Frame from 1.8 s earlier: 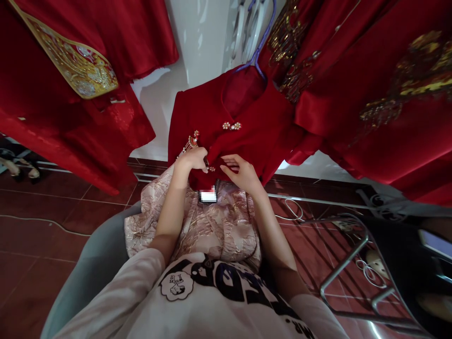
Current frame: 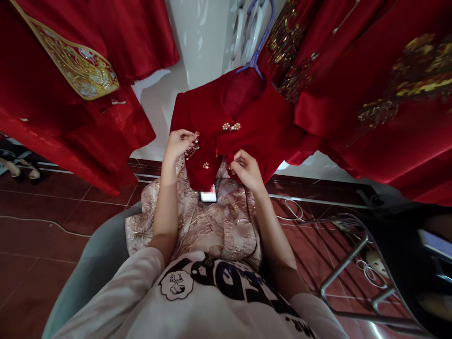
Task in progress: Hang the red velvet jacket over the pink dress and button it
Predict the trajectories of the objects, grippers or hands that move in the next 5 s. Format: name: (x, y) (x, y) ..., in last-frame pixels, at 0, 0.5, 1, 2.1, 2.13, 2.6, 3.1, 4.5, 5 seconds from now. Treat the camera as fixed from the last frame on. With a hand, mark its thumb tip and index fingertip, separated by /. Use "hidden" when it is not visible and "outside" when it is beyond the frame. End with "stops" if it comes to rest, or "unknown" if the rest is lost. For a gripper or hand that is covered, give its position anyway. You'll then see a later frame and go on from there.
red velvet jacket: (233, 130) (233, 131) (233, 130) (243, 134) (243, 134) (240, 101) (242, 101) (190, 143) (190, 143)
pink brocade dress: (203, 222) (203, 222) (203, 222) (203, 222) (203, 222) (203, 222) (213, 205) (212, 209) (219, 208)
purple wire hanger: (252, 65) (252, 65) (252, 65) (252, 65) (252, 65) (252, 65) (252, 65) (252, 65) (255, 78)
left hand: (195, 136)/(196, 136) (199, 141)/(202, 141) (218, 156)/(224, 149) (237, 126)/(241, 130) (236, 125)/(241, 130) (198, 125)/(193, 123) (190, 113)/(189, 112) (176, 151)/(176, 158) (241, 142)/(239, 148)
right hand: (230, 164)/(235, 164) (231, 164)/(236, 165) (239, 154)/(243, 164) (280, 125)/(269, 137) (279, 121)/(267, 131) (239, 107)/(259, 102) (282, 128)/(291, 129) (330, 170)/(329, 160) (353, 152)/(357, 157)

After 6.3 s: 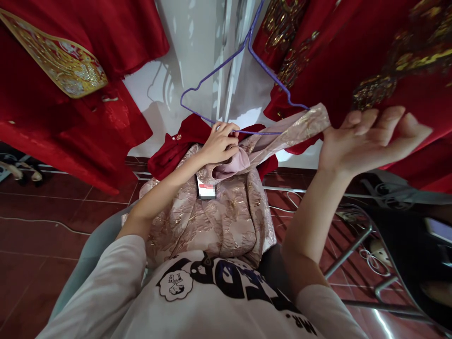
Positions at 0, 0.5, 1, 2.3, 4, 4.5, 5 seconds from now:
red velvet jacket: (178, 146) (178, 146) (178, 146) (165, 161) (206, 111) (225, 102) (236, 106)
pink brocade dress: (212, 209) (211, 207) (210, 207) (209, 205) (203, 221) stops
purple wire hanger: (246, 73) (249, 74) (251, 70) (245, 65) (245, 44) stops
left hand: (235, 147)/(232, 152) (238, 142)/(238, 151) (185, 111)/(188, 99) (184, 141)/(181, 138) (212, 82)/(197, 85) (213, 88)/(199, 85) (213, 93)/(206, 90)
right hand: (432, 122)/(382, 123) (335, 107)/(331, 98) (286, 86)/(277, 92) (282, 85)/(271, 92) unknown

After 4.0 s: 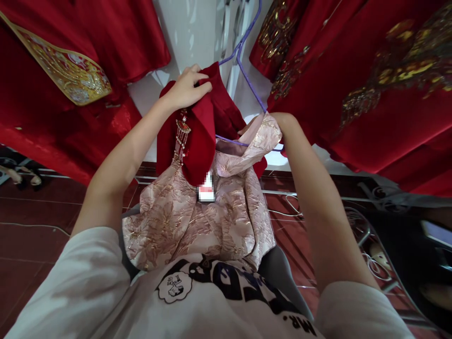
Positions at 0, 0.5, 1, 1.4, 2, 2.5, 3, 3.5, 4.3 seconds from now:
red velvet jacket: (206, 118) (224, 110) (234, 113) (231, 138) (229, 133) (229, 138) (228, 142) (229, 140) (228, 138)
left hand: (211, 90)/(197, 93) (213, 96)/(199, 93) (213, 100)/(206, 98) (219, 99)/(211, 99) (222, 131)/(219, 125) (222, 133)/(220, 133) (227, 132)/(221, 134) (222, 134)/(224, 135) (213, 170)/(214, 174)

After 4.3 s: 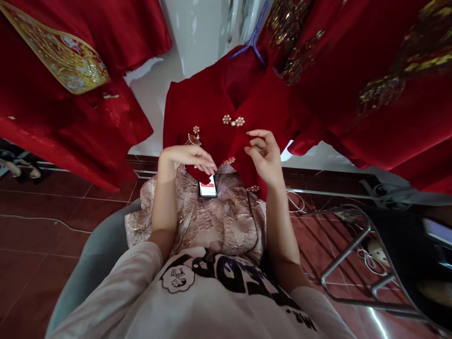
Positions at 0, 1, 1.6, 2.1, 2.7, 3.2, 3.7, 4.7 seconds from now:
left hand: (216, 165)/(216, 169) (216, 162)/(210, 161) (197, 130)/(196, 129) (195, 138)/(197, 131) (196, 133)/(196, 130) (191, 149)/(186, 145) (185, 165)/(184, 158) (195, 160)/(196, 159)
right hand: (243, 149)/(247, 136) (229, 152)/(227, 149) (219, 158)/(226, 153) (203, 138)/(204, 134) (201, 133)/(199, 128) (218, 144)/(214, 143) (218, 167)/(223, 164) (200, 153)/(209, 157)

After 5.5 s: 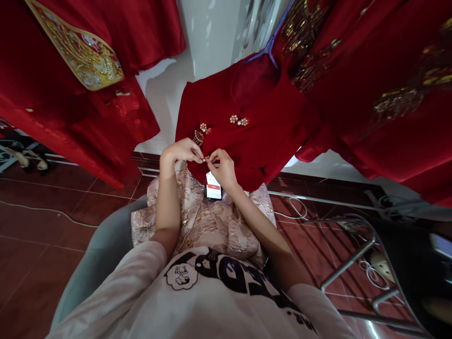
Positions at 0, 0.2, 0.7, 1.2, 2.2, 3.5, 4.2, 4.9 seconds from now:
red velvet jacket: (244, 127) (243, 129) (242, 129) (242, 129) (242, 128) (241, 130) (247, 129) (249, 99)
left hand: (201, 163)/(203, 161) (202, 167)/(201, 163) (205, 170)/(198, 162) (208, 162)/(207, 159) (208, 165)/(207, 160) (217, 135)/(206, 142) (240, 123)/(240, 121) (225, 111)/(212, 114)
right hand: (209, 161)/(211, 162) (218, 163)/(218, 163) (215, 164)/(215, 161) (213, 164)/(213, 159) (214, 161)/(215, 159) (213, 167)/(213, 165) (225, 154)/(222, 153) (248, 105)/(263, 94)

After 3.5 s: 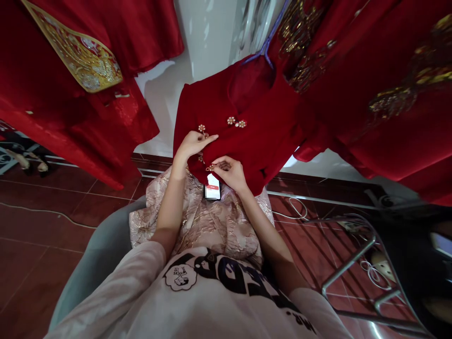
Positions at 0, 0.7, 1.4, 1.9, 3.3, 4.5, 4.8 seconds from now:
red velvet jacket: (239, 130) (245, 129) (246, 99) (251, 95) (197, 132) stops
pink brocade dress: (206, 221) (206, 221) (206, 221) (218, 202) (211, 206) (218, 207) (219, 207)
purple wire hanger: (263, 52) (263, 52) (263, 52) (263, 52) (263, 52) (268, 72) (270, 72)
left hand: (216, 135)/(204, 142) (237, 123)/(238, 121) (223, 112)/(210, 114) (205, 95)/(201, 96) (195, 132)/(194, 136) (237, 137)/(230, 147) (238, 138)/(230, 148)
right hand: (211, 167)/(212, 165) (223, 154)/(220, 153) (246, 105)/(260, 94) (288, 119)/(295, 119) (297, 144)/(294, 150) (363, 149)/(353, 128) (366, 141)/(353, 127)

